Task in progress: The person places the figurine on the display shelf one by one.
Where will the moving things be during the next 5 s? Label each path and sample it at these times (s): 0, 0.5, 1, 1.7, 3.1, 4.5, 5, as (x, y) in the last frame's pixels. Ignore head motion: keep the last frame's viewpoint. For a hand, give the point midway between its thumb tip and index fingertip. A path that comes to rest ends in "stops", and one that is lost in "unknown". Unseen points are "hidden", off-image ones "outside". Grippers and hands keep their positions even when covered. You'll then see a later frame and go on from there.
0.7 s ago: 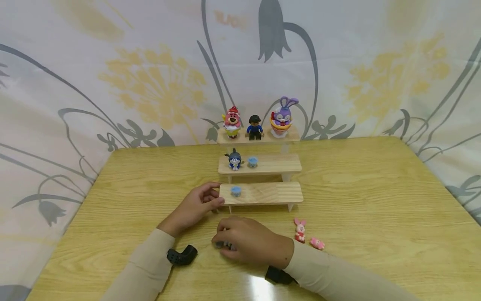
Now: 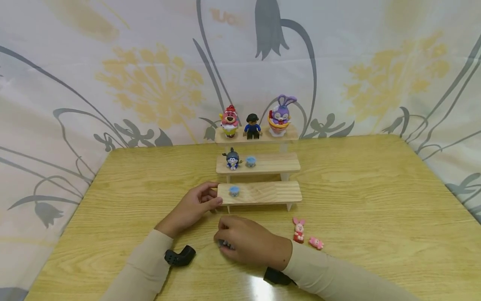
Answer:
small gray figurine: hidden hidden hidden hidden (239, 230) (238, 229) (241, 218)
right hand: (220, 244) (223, 244) (222, 243) (224, 238) (236, 232) (235, 230) (238, 219)

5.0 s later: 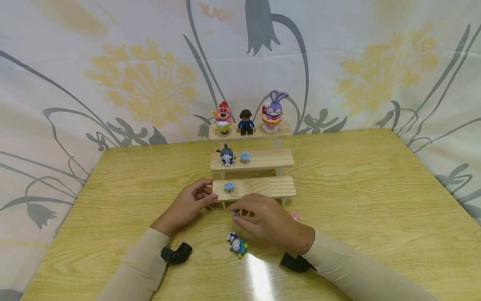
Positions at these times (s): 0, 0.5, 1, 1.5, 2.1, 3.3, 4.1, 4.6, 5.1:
small gray figurine: (236, 214) (239, 202) (243, 186) stops
right hand: (233, 215) (237, 204) (241, 187) (243, 184) (242, 186) (243, 184) (244, 196) (235, 221) (235, 222)

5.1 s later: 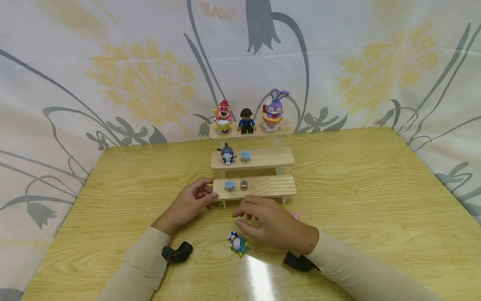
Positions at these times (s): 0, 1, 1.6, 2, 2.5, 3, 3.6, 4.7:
right hand: (236, 221) (232, 238) (235, 244) (235, 245) (236, 244) (236, 237) (236, 236) (239, 239)

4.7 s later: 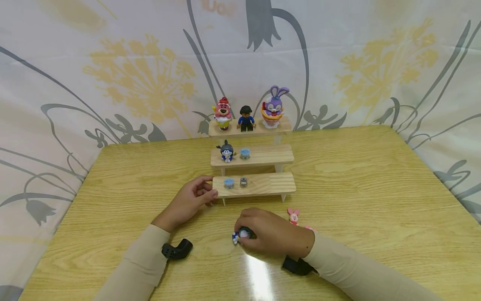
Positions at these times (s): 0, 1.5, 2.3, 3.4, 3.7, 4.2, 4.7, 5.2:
blue figurine with teal hat: (242, 235) (242, 219) (251, 195) (267, 157) (266, 151) stops
right hand: (239, 236) (236, 219) (249, 195) (269, 156) (267, 150) (265, 148) stops

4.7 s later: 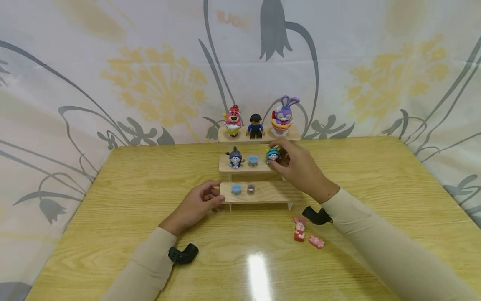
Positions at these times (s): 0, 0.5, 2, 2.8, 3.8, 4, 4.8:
right hand: (270, 154) (270, 154) (295, 208) (297, 224) (298, 227) (299, 228) (297, 233)

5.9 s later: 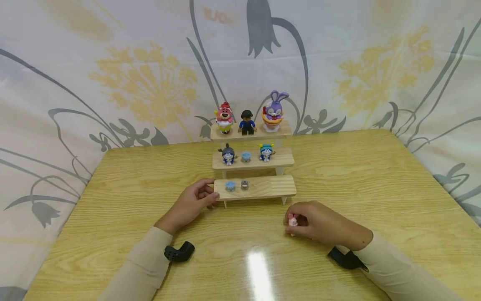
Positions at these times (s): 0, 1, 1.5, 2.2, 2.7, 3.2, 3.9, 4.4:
pink rabbit figurine in red: (292, 221) (292, 223) (291, 226) (292, 217) (293, 212) (285, 206) (280, 204) (278, 204)
right hand: (287, 228) (285, 231) (286, 231) (288, 220) (288, 215) (281, 209) (275, 207) (273, 207)

